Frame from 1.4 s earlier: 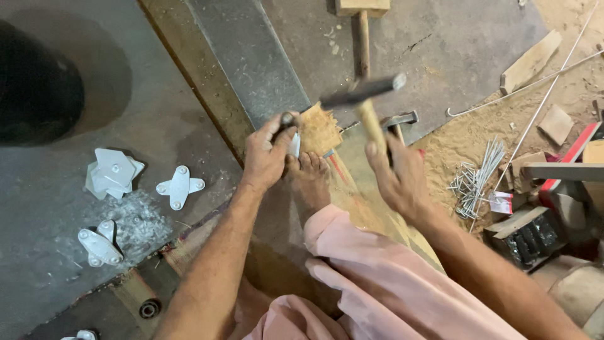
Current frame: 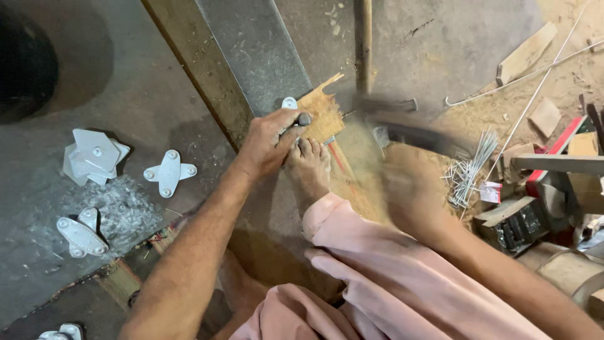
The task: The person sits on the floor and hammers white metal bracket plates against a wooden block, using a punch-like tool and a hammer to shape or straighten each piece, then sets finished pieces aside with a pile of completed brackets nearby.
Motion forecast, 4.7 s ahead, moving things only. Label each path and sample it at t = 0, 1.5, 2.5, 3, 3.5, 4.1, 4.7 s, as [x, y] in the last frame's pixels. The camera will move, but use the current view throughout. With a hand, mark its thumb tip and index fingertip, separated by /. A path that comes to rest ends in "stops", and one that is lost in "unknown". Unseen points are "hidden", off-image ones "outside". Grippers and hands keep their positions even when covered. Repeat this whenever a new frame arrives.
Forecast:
hammer with light wooden handle: [404, 149] [491, 143] [372, 152] [347, 147] [350, 148] [388, 135] [380, 181]
dark steel punch: [299, 123] [296, 128] [299, 131] [292, 142] [293, 142] [288, 128] [273, 92]
white oval metal bracket plate: [290, 108] [290, 108] [290, 108] [290, 108] [290, 108] [290, 108] [322, 106]
left hand: [300, 128]/[303, 114] [299, 131]/[300, 117] [298, 136]/[301, 119] [298, 141]/[302, 122] [299, 143]/[306, 127] [294, 136]/[297, 125] [296, 100]/[294, 90]
right hand: [391, 172]/[390, 181] [400, 163]/[401, 175] [372, 170]/[383, 170] [369, 171]/[380, 176] [366, 179]/[378, 177] [379, 164]/[380, 184] [329, 135]/[331, 113]

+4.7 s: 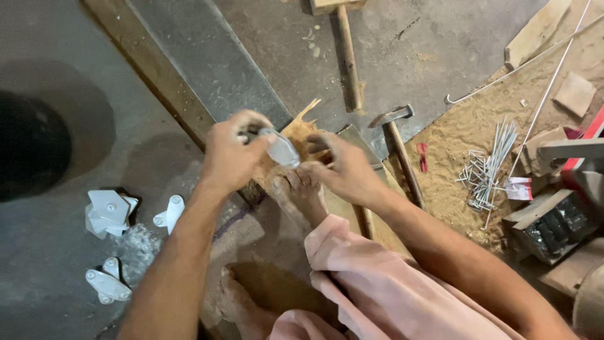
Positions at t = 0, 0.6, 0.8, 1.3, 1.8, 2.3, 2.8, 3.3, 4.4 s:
hammer with light wooden handle: [362, 213] [362, 213] [362, 213] [362, 213] [362, 213] [370, 173] [291, 145] [298, 145] [347, 128]
dark steel punch: [248, 133] [250, 175] [257, 179] [238, 120] [254, 131] [264, 131] [267, 140] [267, 141] [272, 140]
white oval metal bracket plate: [281, 149] [277, 154] [278, 157] [275, 159] stops
left hand: [272, 137]/[269, 127] [269, 172]/[263, 172] [269, 178]/[267, 177] [241, 127]/[240, 113] [265, 137]/[266, 124] [268, 138]/[268, 124] [271, 138]/[269, 124] [273, 140]/[272, 126] [278, 145]/[275, 133]
right hand: [312, 164]/[312, 141] [276, 136]/[276, 129] [270, 141]/[268, 134] [268, 141]/[277, 126] [342, 169]/[365, 175] [379, 195]/[393, 193] [335, 157]/[350, 151] [350, 157]/[359, 162] [374, 174]/[386, 178]

